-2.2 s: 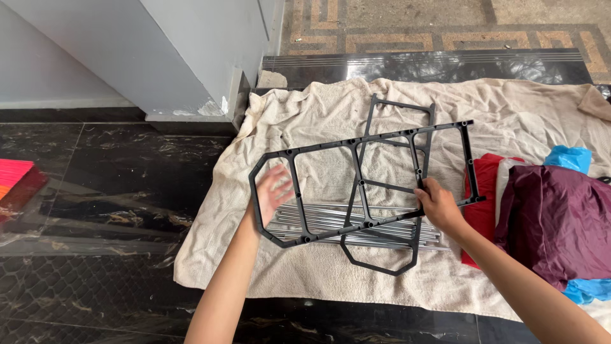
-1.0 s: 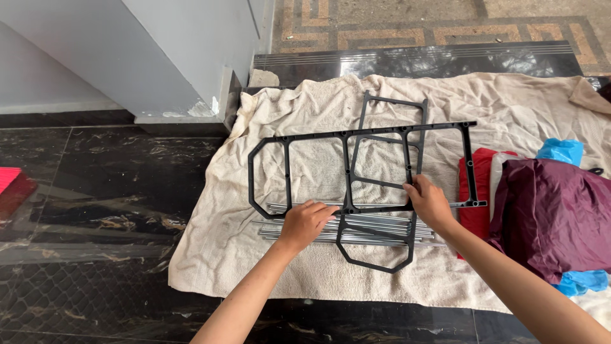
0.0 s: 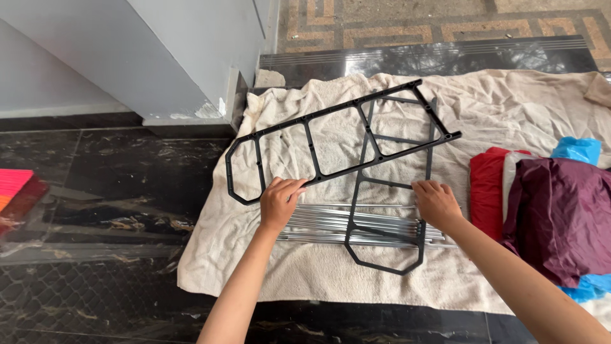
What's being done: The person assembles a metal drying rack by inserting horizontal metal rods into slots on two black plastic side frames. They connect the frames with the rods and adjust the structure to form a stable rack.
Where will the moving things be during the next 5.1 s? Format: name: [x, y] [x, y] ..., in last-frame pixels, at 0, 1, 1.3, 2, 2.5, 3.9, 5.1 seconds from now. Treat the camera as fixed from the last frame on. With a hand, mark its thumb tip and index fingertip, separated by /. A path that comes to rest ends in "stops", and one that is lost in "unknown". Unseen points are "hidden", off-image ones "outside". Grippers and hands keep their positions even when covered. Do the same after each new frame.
black plastic side frame: [334, 143] [320, 156] [348, 163] [347, 166] stops
black plastic side frame: [393, 184] [476, 137] [417, 165] [415, 176] [405, 174] [441, 126] [325, 139]
left hand: [301, 189]/[305, 182] [292, 193]/[297, 189] [321, 198]/[326, 191] [314, 201]/[321, 192] [310, 187]/[299, 166] [310, 204]/[309, 190] [295, 215]/[296, 201]
right hand: [418, 201]/[414, 183] [503, 150]/[499, 146] [448, 164]/[442, 157] [442, 176]/[438, 170] [428, 172]/[424, 162] [490, 135]/[437, 145] [424, 216]/[413, 205]

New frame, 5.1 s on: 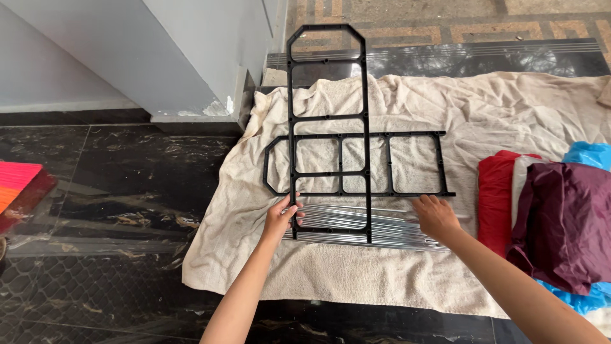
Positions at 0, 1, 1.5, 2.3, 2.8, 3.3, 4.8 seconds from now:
black plastic side frame: [328, 132] [319, 102] [336, 93] [321, 91] [320, 91] [316, 92] [296, 96]
silver metal rod: [380, 210] [480, 115] [453, 185] [455, 198] [456, 199] [457, 205] [449, 191]
left hand: [296, 207]/[298, 194] [292, 191]/[294, 178] [310, 187]/[312, 171] [318, 183]/[315, 165] [318, 183]/[316, 166] [317, 183]/[314, 166] [312, 183]/[305, 162]
right hand: [425, 213]/[414, 202] [465, 167]/[463, 190] [409, 187]/[400, 195] [381, 202]/[371, 206] [377, 206]/[368, 206] [371, 212]/[364, 208] [355, 218]/[354, 198]

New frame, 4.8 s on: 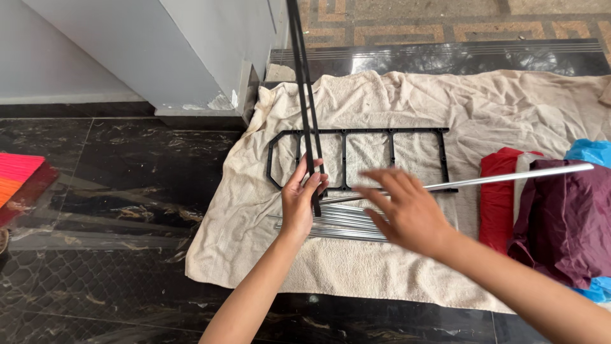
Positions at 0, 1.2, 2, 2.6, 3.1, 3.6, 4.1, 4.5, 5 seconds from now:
black plastic side frame: [305, 86] [328, 83] [336, 84] [295, 93] [320, 89] [323, 87] [329, 125] [340, 131] [328, 126]
silver metal rod: [456, 184] [461, 214] [458, 216] [460, 195] [460, 218] [464, 216] [475, 197] [496, 176] [479, 113]
left hand: [318, 174]/[312, 153] [324, 176]/[336, 159] [336, 191]/[345, 168] [297, 164]/[320, 153] [318, 178]/[339, 170] [323, 180]/[342, 170] [310, 175]/[337, 166] [322, 206]/[340, 195] [325, 178]/[328, 147]
right hand: [362, 208]/[361, 188] [365, 222]/[378, 217] [358, 227]/[384, 237] [358, 219]/[365, 206] [376, 231]/[370, 226] [370, 232]/[374, 228] [389, 192]/[390, 191] [407, 148]/[410, 143] [406, 150]/[385, 136]

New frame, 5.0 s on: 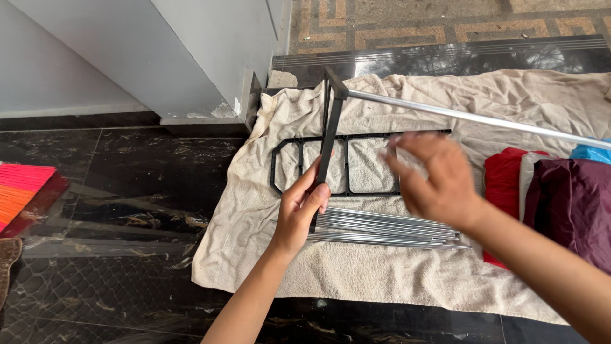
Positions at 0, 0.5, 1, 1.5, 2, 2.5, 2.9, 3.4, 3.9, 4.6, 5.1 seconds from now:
black plastic side frame: [328, 134] [323, 131] [320, 132] [314, 131] [298, 130] [299, 130] [299, 131] [296, 134] [302, 133] [308, 123] [336, 129]
silver metal rod: [477, 118] [472, 110] [464, 107] [455, 104] [439, 62] [440, 62] [439, 67] [436, 65] [445, 86] [452, 96] [486, 135]
silver metal rod: hidden hidden hidden [378, 229] [412, 227] [403, 226] [409, 225] [432, 215] [450, 219] [453, 228] [459, 240]
left hand: [327, 186]/[329, 154] [322, 181]/[323, 150] [317, 180]/[319, 150] [308, 181]/[311, 152] [289, 170]/[292, 142] [290, 171]/[293, 142] [287, 172]/[292, 143] [282, 172]/[293, 150] [279, 178]/[299, 157] [295, 183]/[306, 159] [322, 193]/[337, 170]
right hand: [406, 156]/[384, 143] [380, 228]/[371, 216] [362, 244]/[354, 230] [369, 231]/[355, 223] [384, 224]/[385, 222] [383, 224]/[387, 224] [380, 223]/[384, 224] [388, 220]/[398, 220] [394, 227]/[406, 222] [416, 234]/[416, 227] [403, 235]/[401, 246]

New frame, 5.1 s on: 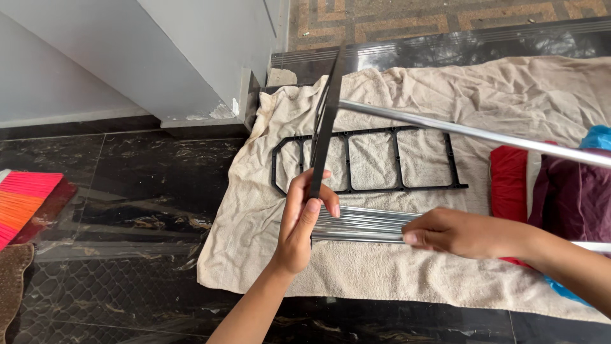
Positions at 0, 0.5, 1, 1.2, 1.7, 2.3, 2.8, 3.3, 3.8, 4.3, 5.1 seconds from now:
black plastic side frame: [324, 134] [288, 136] [283, 143] [286, 144] [278, 145] [277, 145] [275, 143] [273, 145] [279, 146] [281, 146] [285, 151]
silver metal rod: [475, 133] [445, 77] [445, 67] [445, 81] [413, 70] [413, 54] [412, 60] [411, 59] [426, 67] [432, 75] [439, 105]
silver metal rod: [456, 239] [456, 224] [455, 216] [453, 215] [438, 204] [441, 193] [439, 196] [439, 199] [448, 206] [451, 208] [440, 232]
silver metal rod: hidden hidden hidden hidden hidden [377, 241] [378, 246] [420, 244] [445, 191] [445, 191] [450, 186]
left hand: [312, 199]/[328, 175] [287, 191]/[296, 165] [283, 183]/[289, 159] [287, 181]/[290, 159] [282, 173]/[285, 157] [273, 173]/[278, 155] [270, 173]/[278, 156] [261, 173]/[267, 157] [269, 176]/[278, 160] [269, 176]/[278, 154] [285, 178]/[290, 168]
right hand: [398, 237]/[398, 247] [407, 232]/[408, 224] [387, 227]/[406, 221] [383, 228]/[397, 218] [372, 266]/[361, 260] [376, 251]/[363, 240] [372, 252]/[366, 240] [424, 245]/[428, 245] [453, 201]/[461, 198] [433, 197]/[443, 194] [441, 194]/[448, 186]

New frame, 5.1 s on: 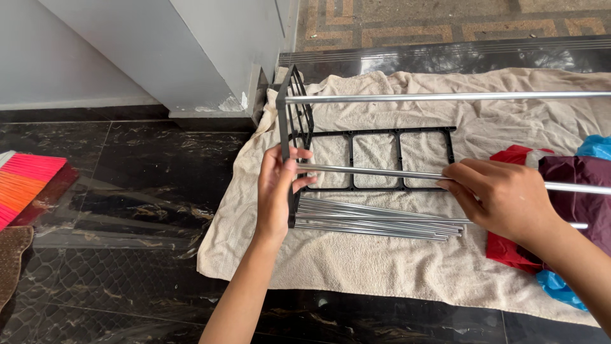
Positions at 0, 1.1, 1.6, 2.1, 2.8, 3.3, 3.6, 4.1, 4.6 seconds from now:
black plastic side frame: [366, 161] [366, 161] [366, 161] [366, 161] [366, 161] [366, 161] [369, 159] [369, 160] [443, 107]
black plastic side frame: [296, 134] [294, 139] [295, 137] [289, 136] [242, 131] stops
silver metal rod: [449, 97] [448, 105] [446, 114] [433, 113] [362, 93] [339, 84] [339, 89] [342, 95] [342, 96]
silver metal rod: [442, 220] [443, 226] [437, 228] [419, 226] [380, 200] [371, 192] [369, 196] stops
silver metal rod: [453, 178] [454, 184] [457, 186] [446, 181] [389, 156] [360, 139] [357, 143] [356, 147] [358, 148]
left hand: [294, 160]/[299, 152] [319, 175]/[308, 178] [316, 173]/[306, 177] [306, 170]/[298, 173] [242, 169]/[235, 171] [231, 168]/[227, 173] [231, 168]/[226, 172] [233, 167]/[228, 171] [236, 167]/[231, 171]
right hand: [444, 185]/[451, 178] [438, 194]/[441, 183] [431, 194]/[435, 188] [414, 188]/[422, 183] [575, 102]/[536, 122] [438, 198]/[438, 178] [462, 203]/[452, 185] [449, 191]/[451, 183] [541, 106]/[547, 99]

